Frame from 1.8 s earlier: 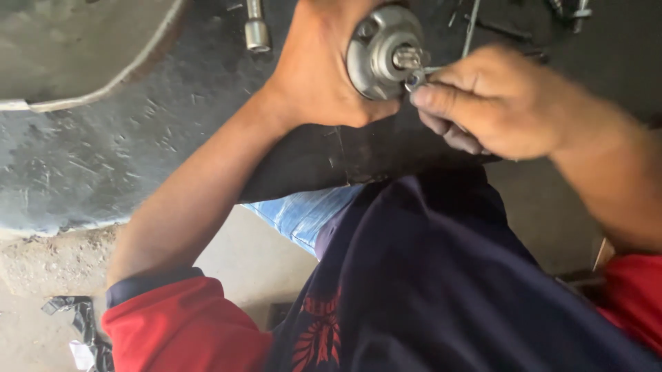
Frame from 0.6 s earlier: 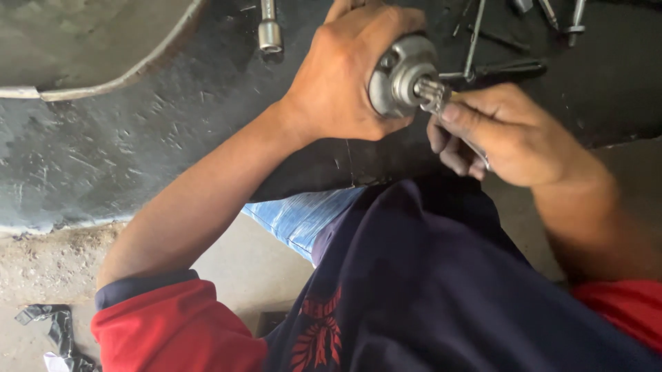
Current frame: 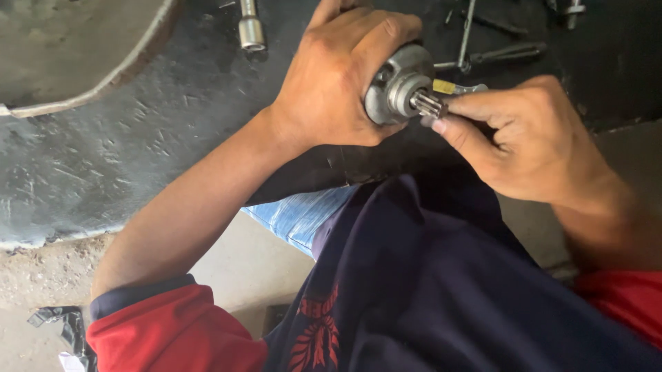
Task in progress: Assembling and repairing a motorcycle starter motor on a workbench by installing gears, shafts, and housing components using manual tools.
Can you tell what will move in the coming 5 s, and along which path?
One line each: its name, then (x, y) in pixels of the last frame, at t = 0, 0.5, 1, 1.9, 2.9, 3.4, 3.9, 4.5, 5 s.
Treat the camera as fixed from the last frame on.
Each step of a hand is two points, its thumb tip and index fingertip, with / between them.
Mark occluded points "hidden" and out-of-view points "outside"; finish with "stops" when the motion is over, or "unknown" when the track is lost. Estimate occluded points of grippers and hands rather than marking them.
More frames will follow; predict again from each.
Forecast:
starter motor with silver end housing and splined shaft: (397, 85) (391, 62) (381, 71) (386, 70) (375, 114) (390, 99) (386, 102) (396, 96) (390, 109)
small silver open-ended spanner: (434, 120) (441, 79) outside (454, 49) (435, 116) (423, 82) (425, 79) (448, 55) (436, 74)
left hand: (417, 105)/(411, 40) (397, 97)/(401, 12) (394, 104)/(393, 15) (384, 152)/(401, 20) (388, 141)/(408, 66) (400, 127)/(412, 41) (396, 127)/(409, 53) (390, 141)/(401, 53) (401, 144)/(408, 60)
right hand: (440, 122)/(436, 115) (453, 90)/(458, 82) (519, 18)/(508, 21) (459, 55)/(441, 49) (426, 113)/(432, 93) (432, 83)/(431, 60) (435, 83)/(442, 66) (450, 55)/(482, 88) (431, 91)/(482, 103)

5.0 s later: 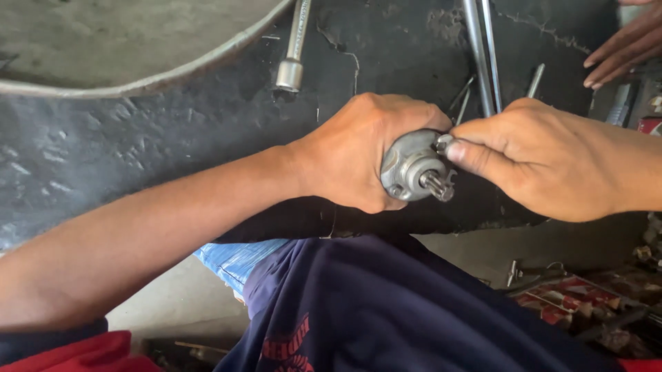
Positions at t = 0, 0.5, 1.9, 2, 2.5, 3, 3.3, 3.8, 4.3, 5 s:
starter motor with silver end housing and splined shaft: (413, 163) (408, 165) (423, 164) (421, 162) (426, 191) (434, 190) (434, 170) (431, 173) (432, 197) (450, 193)
small silver open-ended spanner: (447, 144) (453, 136) (468, 148) (490, 187) (498, 206) (466, 166) (456, 136) (499, 115) (494, 204) (475, 173)
left hand: (411, 194)/(445, 130) (405, 193)/(437, 143) (412, 197)/(458, 135) (415, 198)/(455, 133) (422, 186)/(431, 139) (426, 180)/(430, 136) (447, 206)/(427, 125) (437, 209)/(426, 134) (433, 208)/(444, 148) (437, 171)/(445, 139)
right hand: (445, 157)/(474, 176) (448, 152)/(489, 153) (479, 154)/(468, 163) (475, 161)/(466, 172) (459, 180)/(472, 198) (485, 181)/(501, 175) (523, 152)/(518, 148) (542, 117)/(526, 104) (484, 187)/(480, 197) (499, 188)/(507, 182)

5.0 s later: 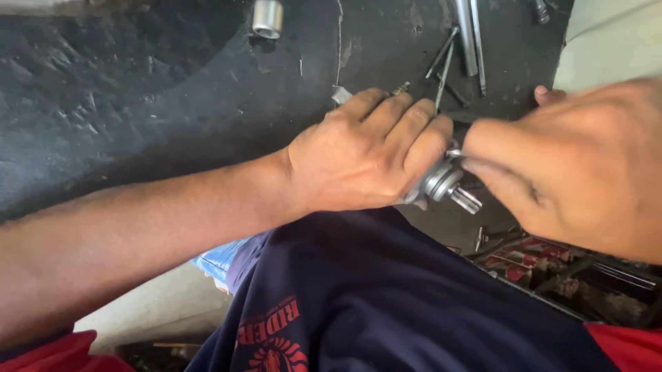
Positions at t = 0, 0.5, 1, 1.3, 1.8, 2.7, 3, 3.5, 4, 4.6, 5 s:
starter motor with silver end housing and splined shaft: (432, 176) (427, 136) (420, 141) (411, 126) (411, 136) (413, 130) (417, 133) (418, 136) (416, 131) (416, 87) (414, 110)
small silver open-ended spanner: (457, 154) (464, 102) (437, 179) (426, 213) (407, 182) (394, 208) (396, 213) (409, 216) (429, 157) (442, 148) (444, 192)
left hand: (418, 152)/(428, 116) (424, 175)/(423, 96) (410, 183)/(441, 102) (429, 155)/(422, 86) (414, 148)/(419, 93) (423, 151)/(441, 87) (423, 141)/(434, 88) (413, 142)/(439, 98) (421, 149)/(442, 87) (427, 133)/(424, 46) (429, 139)/(424, 51)
right hand: (482, 170)/(489, 162) (516, 127)/(489, 91) unknown

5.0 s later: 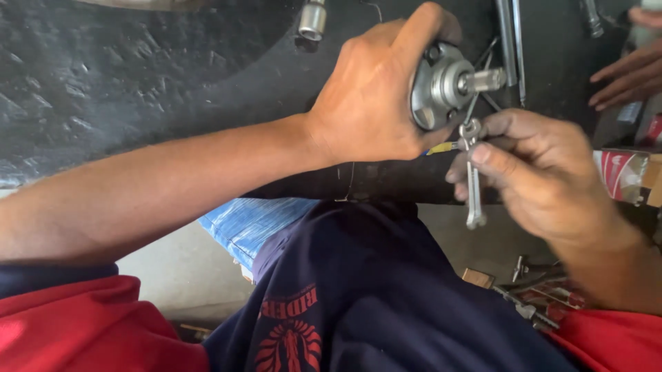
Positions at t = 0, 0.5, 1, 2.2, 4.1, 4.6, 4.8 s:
starter motor with silver end housing and splined shaft: (439, 85) (436, 101) (441, 96) (436, 77) (428, 61) (431, 81) (431, 93)
small silver open-ended spanner: (473, 174) (425, 186) (466, 144) (457, 111) (506, 166) (427, 168) (422, 175)
left hand: (454, 115)/(446, 27) (449, 117)/(453, 55) (449, 117)/(457, 57) (443, 112)/(458, 32) (431, 107)/(438, 27) (433, 107)/(450, 29) (440, 111)/(455, 42)
right hand: (479, 152)/(464, 143) (448, 154)/(431, 154) (465, 145)/(464, 137) (462, 128)/(470, 109) (514, 159)/(484, 158) (444, 138)/(417, 147) (437, 140)/(415, 152)

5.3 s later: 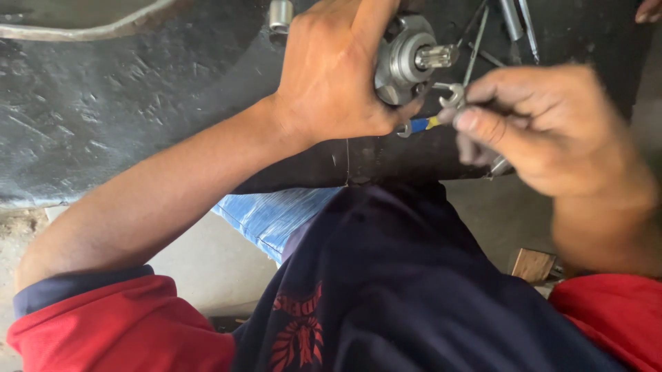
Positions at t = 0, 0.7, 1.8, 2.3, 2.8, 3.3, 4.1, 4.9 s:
starter motor with silver end housing and splined shaft: (401, 60) (403, 77) (383, 46) (384, 49) (388, 57) (388, 98) (398, 109) (414, 136)
small silver open-ended spanner: (472, 126) (423, 161) (451, 90) (426, 100) (435, 117) (500, 90) (469, 92) (443, 141)
left hand: (411, 88)/(407, 7) (412, 102)/(410, 8) (404, 82)/outside (411, 93)/outside (416, 98)/(392, 1) (386, 139)/(417, 61) (385, 133)/(414, 72) (402, 112)/(415, 96)
right hand: (462, 116)/(449, 117) (429, 123)/(404, 130) (414, 80)/(437, 69) (409, 90)/(418, 73) (429, 76)/(424, 73) (491, 89)/(498, 68) (445, 83)/(438, 69) (444, 141)/(449, 127)

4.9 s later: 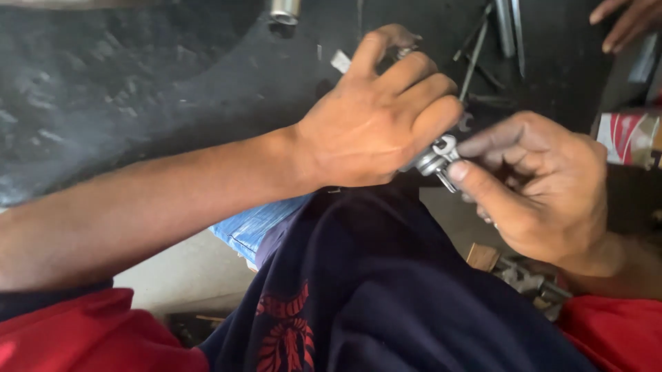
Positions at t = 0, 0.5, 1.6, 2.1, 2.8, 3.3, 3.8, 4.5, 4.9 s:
starter motor with silver end housing and splined shaft: (426, 155) (426, 131) (434, 87) (442, 91) (431, 119) (440, 115) (447, 121) (456, 95) (459, 105)
small silver open-ended spanner: (457, 163) (457, 117) (463, 49) (516, 22) (482, 98) (521, 87) (511, 95) (511, 41) (504, 49)
left hand: (414, 128)/(433, 114) (402, 115)/(428, 84) (420, 131)/(433, 37) (407, 112)/(425, 26) (429, 148)/(451, 68) (432, 146)/(444, 63) (452, 165)/(438, 72) (454, 156)/(446, 44) (457, 162)/(455, 48)
right hand: (458, 163)/(465, 150) (467, 127)/(465, 105) (497, 112)/(475, 50) (484, 53)/(476, 30) (483, 102)/(476, 70) (486, 89)/(475, 65) (473, 100)/(456, 74) (504, 64)/(496, 41) (490, 61)/(498, 52)

